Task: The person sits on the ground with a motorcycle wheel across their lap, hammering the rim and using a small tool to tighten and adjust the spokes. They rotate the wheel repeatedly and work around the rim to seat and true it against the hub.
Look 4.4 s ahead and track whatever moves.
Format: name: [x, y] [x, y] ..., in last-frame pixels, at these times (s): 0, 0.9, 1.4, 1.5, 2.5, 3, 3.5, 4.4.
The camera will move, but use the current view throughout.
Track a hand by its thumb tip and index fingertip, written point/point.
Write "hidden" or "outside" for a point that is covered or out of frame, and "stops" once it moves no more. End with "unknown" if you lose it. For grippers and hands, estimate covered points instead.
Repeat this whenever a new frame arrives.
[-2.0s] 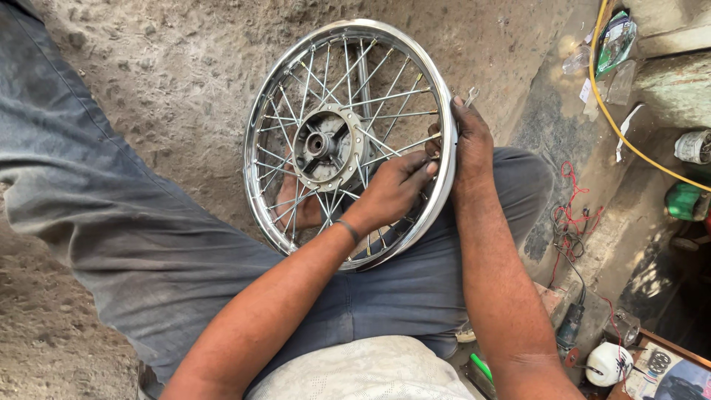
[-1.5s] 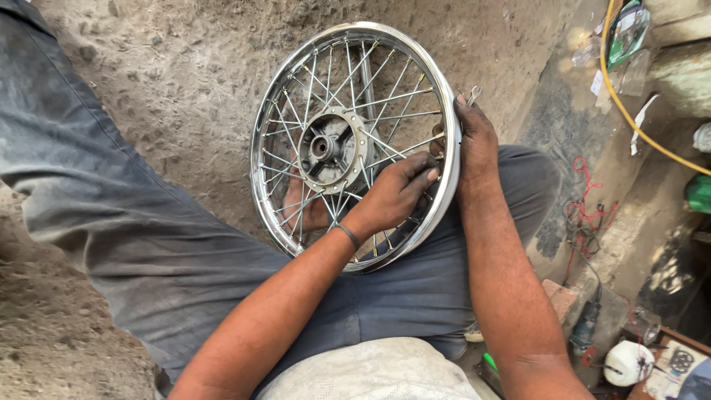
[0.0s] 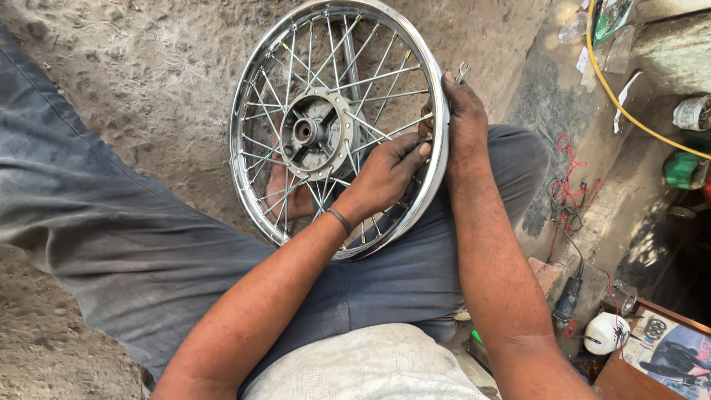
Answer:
left hand: [428, 147]/[430, 151] [424, 173]/[434, 153] [422, 167]/[431, 156] [423, 175]/[440, 156] [404, 203]/[416, 176] [396, 207]/[401, 196] [395, 208]/[403, 194] [406, 203]/[400, 200]

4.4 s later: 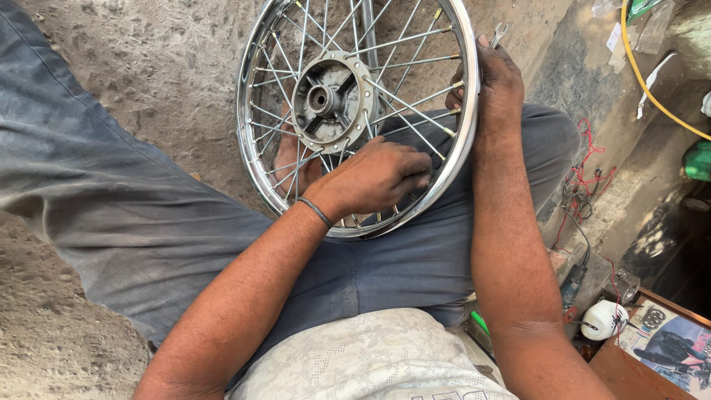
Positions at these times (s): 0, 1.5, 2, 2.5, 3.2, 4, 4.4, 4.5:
chrome spoked motorcycle wheel: [352, 101] [171, 98] [169, 95] [166, 98] [161, 96] [179, 83] [254, 97] [283, 96]
small metal spoke wrench: [497, 37] [111, 184] [120, 181] [114, 179] [112, 180] [147, 149] [326, 57] [385, 3]
left hand: [427, 182]/[420, 179] outside/[52, 138] outside/[51, 150] [6, 141]/[51, 163] [1, 139]/[50, 163] [134, 179]/[108, 163] [268, 122]/[273, 107] [295, 99]/[324, 85]
right hand: [485, 40]/[472, 55] [127, 183]/[109, 164] [130, 183]/[115, 151] [124, 177]/[116, 154] [125, 183]/[114, 147] [151, 153]/[124, 131] [305, 61]/[288, 32] [341, 5]/outside

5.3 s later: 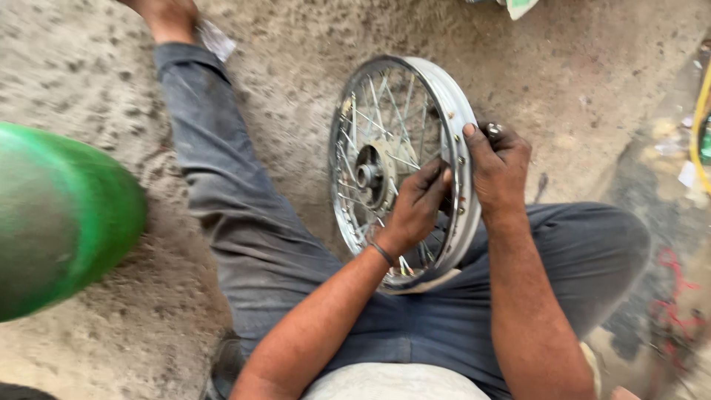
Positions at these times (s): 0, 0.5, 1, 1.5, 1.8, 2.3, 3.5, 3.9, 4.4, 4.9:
chrome spoked motorcycle wheel: [400, 174] [399, 172] [402, 171] [400, 172] [402, 172] [403, 173] [292, 159] stops
small metal spoke wrench: [494, 131] [512, 133] [514, 134] [511, 130] [509, 132] hidden [259, 170] hidden hidden hidden
left hand: [449, 176]/[458, 171] [453, 175]/[468, 183] [471, 180]/[470, 193] [469, 181]/[470, 194] [466, 177]/[467, 193] [472, 182]/[474, 189] [214, 169]/[237, 166] [221, 168]/[231, 166] stops
right hand: [469, 124]/[464, 129] [484, 125]/[481, 129] [491, 131]/[486, 135] [489, 129]/[482, 134] [489, 130]/[482, 133] [497, 134]/[486, 139] [268, 171]/[273, 167] [251, 149]/[264, 145] [244, 133]/[251, 127] [248, 135]/[258, 126]

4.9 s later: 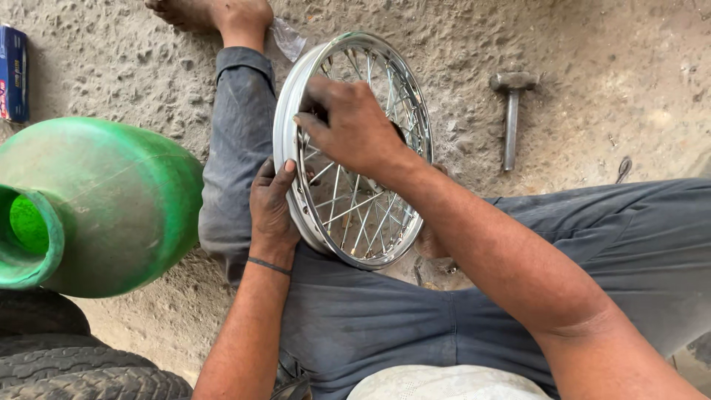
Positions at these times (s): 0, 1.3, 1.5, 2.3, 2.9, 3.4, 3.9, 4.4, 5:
small metal spoke wrench: hidden [311, 180] [335, 154] [316, 210] [314, 208] [312, 209] [308, 204] [312, 215] [305, 212]
left hand: [290, 162]/[296, 153] [281, 162]/[292, 154] [281, 161]/[295, 156] [276, 159]/[292, 152] [275, 159]/[293, 152] [273, 160]/[292, 152] stops
right hand: [313, 127]/[322, 117] [321, 186]/[323, 157] [346, 172]/[346, 159] [307, 183]/[309, 181] [307, 185]/[313, 185] [310, 185]/[309, 180] [305, 186]/[307, 182] [317, 206]/[315, 200] [318, 206]/[309, 196]

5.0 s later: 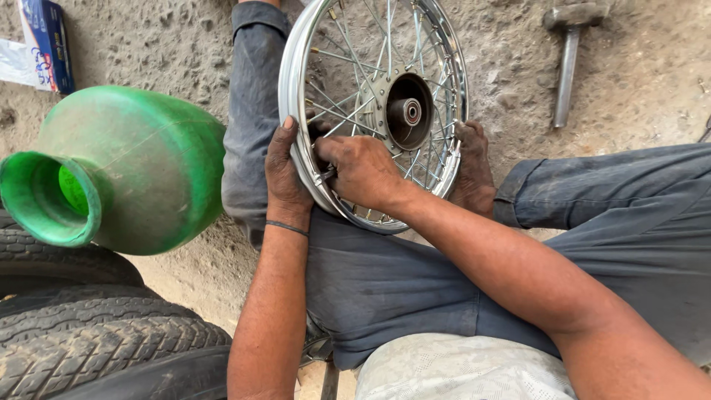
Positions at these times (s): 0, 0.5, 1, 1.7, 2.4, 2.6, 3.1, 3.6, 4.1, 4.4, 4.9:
chrome spoked motorcycle wheel: [378, 108] [377, 107] [378, 107] [402, 98] [387, 121] [385, 123] [383, 123] [377, 119] stops
small metal spoke wrench: [325, 176] [326, 176] [332, 172] [378, 154] [332, 119] [329, 123] [333, 159] [325, 163] [326, 169] stops
left hand: [285, 121]/[309, 112] [284, 121]/[308, 114] [282, 120]/[307, 111] [348, 111]/[363, 113] [305, 120]/[321, 104] [305, 120]/[321, 105] [303, 123]/[318, 112] [295, 138]/[320, 137] [290, 139]/[318, 134] stops
right hand: [339, 169]/[329, 159] [333, 173]/[314, 157] [342, 166]/[327, 155] [377, 156]/[364, 145] [332, 131]/[330, 120] [327, 134]/[319, 123] [344, 165]/[341, 152] [340, 173]/[335, 155] [336, 172]/[334, 153] stops

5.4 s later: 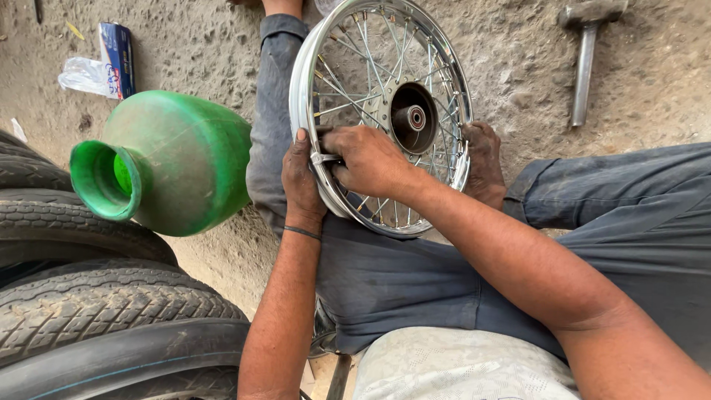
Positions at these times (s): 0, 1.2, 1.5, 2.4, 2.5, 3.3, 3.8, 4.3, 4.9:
chrome spoked motorcycle wheel: [384, 116] [474, 123] [488, 121] [509, 104] [510, 104] [515, 106] stops
small metal spoke wrench: [325, 158] [574, 37] [608, 34] [677, 19] [678, 21] [707, 34] outside outside outside
left hand: [297, 131]/[325, 129] [500, 93]/[522, 84] [547, 83]/[568, 63] [624, 77]/[635, 80] [639, 75]/[636, 93] [651, 83]/[647, 95] [639, 90]/[641, 94] [655, 83]/[651, 96] [644, 122]/[653, 102]
right hand: [337, 166]/[337, 158] [547, 40]/[550, 39] [584, 26]/[585, 31] [656, 24]/[651, 33] [665, 25]/[652, 33] [693, 39]/[679, 46] outside outside outside

